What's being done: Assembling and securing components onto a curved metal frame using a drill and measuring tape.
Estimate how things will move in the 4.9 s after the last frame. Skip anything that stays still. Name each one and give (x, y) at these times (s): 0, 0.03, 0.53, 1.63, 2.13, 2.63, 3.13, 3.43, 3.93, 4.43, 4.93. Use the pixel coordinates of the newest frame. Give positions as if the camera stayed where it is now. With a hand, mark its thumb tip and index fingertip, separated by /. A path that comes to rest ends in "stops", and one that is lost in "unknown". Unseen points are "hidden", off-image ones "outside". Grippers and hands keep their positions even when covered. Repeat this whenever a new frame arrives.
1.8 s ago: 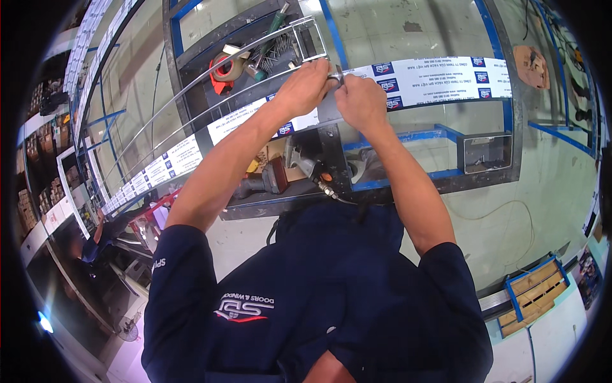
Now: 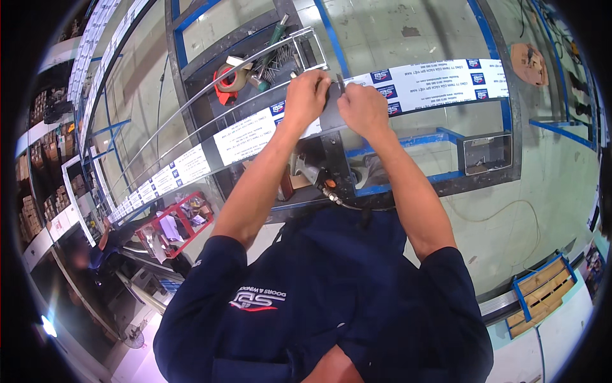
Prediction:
flat steel cutter blade: (340, 82) (341, 82) (341, 85) (327, 91) (336, 93) (319, 124) (277, 130) (299, 109) (320, 102) (320, 99) (298, 124)
left hand: (329, 78)/(324, 79) (331, 80)/(326, 79) (324, 80)/(321, 80) (302, 89)/(298, 87) (309, 94)/(292, 107) (299, 99)/(297, 108) (272, 126)/(280, 127) (298, 107)/(299, 107) (318, 101)/(317, 102) (315, 97)/(315, 99) (317, 95)/(316, 95)
right hand: (343, 97)/(350, 100) (344, 96)/(350, 100) (345, 95)/(341, 104) (332, 99)/(328, 107) (338, 97)/(337, 101) (316, 124)/(318, 122) (299, 84)/(329, 91) (329, 88)/(337, 86) (326, 88)/(330, 86) (323, 96)/(330, 90) (333, 105)/(327, 100)

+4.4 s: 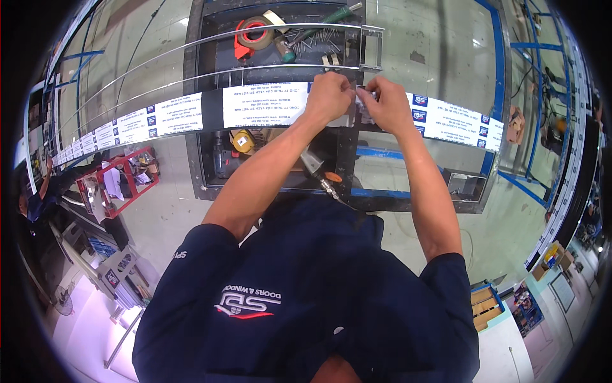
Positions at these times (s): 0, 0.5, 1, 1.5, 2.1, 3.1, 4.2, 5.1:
flat steel cutter blade: (353, 94) (324, 109) (293, 127) (263, 146) (235, 182) (278, 200) (461, 194) hidden
scrap of white protective film: (364, 108) (360, 113) (349, 199) (378, 209) (357, 203) (457, 182) (460, 187) (460, 187)
left hand: (350, 90)/(347, 92) (352, 89)/(350, 88) (350, 93)/(345, 96) (255, 142)/(257, 145) (226, 182)/(228, 182) (269, 197)/(270, 198) (316, 174)/(315, 167) (319, 118)/(317, 116)
right hand: (363, 94)/(370, 92) (366, 105)/(363, 98) (348, 193)/(348, 190) (374, 197)/(369, 194) (360, 209)/(357, 200) (456, 180)/(462, 181) (465, 200)/(463, 202) (448, 234)/(447, 233)

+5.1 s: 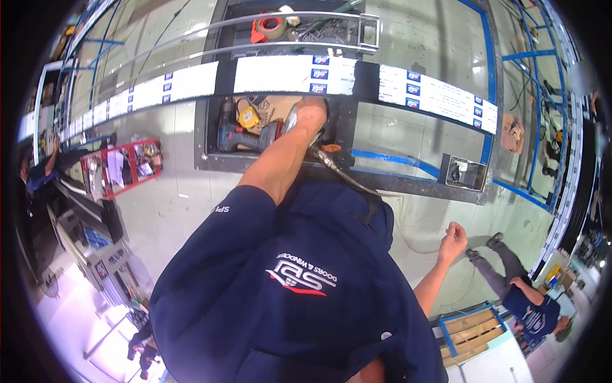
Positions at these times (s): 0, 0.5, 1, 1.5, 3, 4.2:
left hand: (319, 105)/(318, 104) (313, 97)/(309, 93) (317, 116)/(317, 118) (350, 143)/(346, 141) (304, 118)/(308, 118) (306, 126)/(309, 126)
right hand: (451, 223)/(450, 224) (419, 248)/(418, 248) (425, 204)/(425, 204) (359, 156)/(358, 157) (453, 186)/(452, 184) (460, 178)/(460, 176)

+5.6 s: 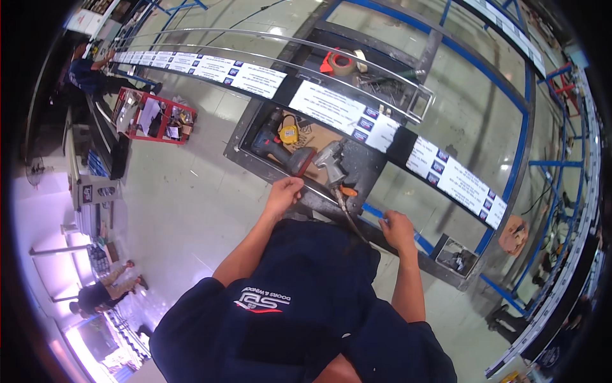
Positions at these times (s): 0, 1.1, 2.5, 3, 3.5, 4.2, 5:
short aluminium profile piece: hidden hidden (308, 86) (308, 86) (306, 90) (297, 132) (302, 137)
left hand: (302, 182)/(304, 183) (287, 159)/(284, 157) (313, 133)/(310, 125) (307, 128)/(306, 119) (306, 131)/(305, 123) (283, 138)/(284, 134) (255, 161)/(255, 152)
right hand: (381, 222)/(386, 219) (391, 217)/(391, 227) (386, 222)/(386, 229) (386, 221)/(387, 228) (385, 221)/(386, 228) (354, 165)/(361, 172) (195, 87)/(198, 80)

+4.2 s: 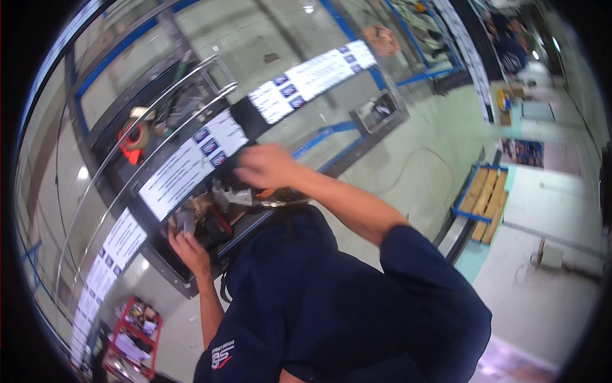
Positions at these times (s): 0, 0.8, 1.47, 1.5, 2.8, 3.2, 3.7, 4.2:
short aluminium profile piece: (185, 221) (193, 221) (201, 220) (202, 220) (217, 231) (213, 226) (210, 229) (208, 229)
left hand: (186, 236)/(182, 233) (202, 272)/(192, 268) (211, 237)/(187, 233) (214, 232)/(191, 227) (226, 231)/(224, 225) (214, 224)/(209, 213) stops
right hand: (241, 177)/(250, 172) (129, 337)/(121, 331) (234, 202)/(238, 204) (237, 197)/(240, 201) (234, 219)/(228, 211) (227, 212)/(231, 210) (228, 216)/(230, 211) (226, 219)/(229, 214)

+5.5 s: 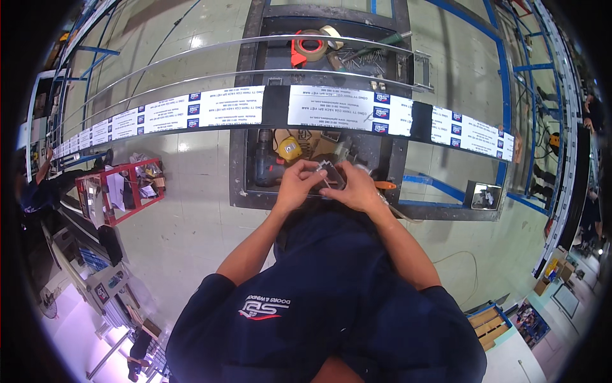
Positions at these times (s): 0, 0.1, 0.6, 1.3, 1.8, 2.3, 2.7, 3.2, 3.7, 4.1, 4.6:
short aluminium profile piece: (331, 175) (334, 177) (416, 175) (429, 181) stops
left hand: (322, 173)/(320, 166) (324, 175)/(321, 168) (295, 181)/(290, 179) (292, 173)/(283, 182) (297, 179)/(289, 184) stops
right hand: (325, 189)/(340, 177) (327, 192)/(340, 179) (409, 180)/(415, 180) (419, 183)/(429, 191) (421, 184)/(433, 188) (421, 190)/(431, 182) (419, 190)/(429, 185) (418, 186)/(431, 193) (418, 187)/(430, 190) (418, 185)/(429, 192) (422, 196)/(426, 183)

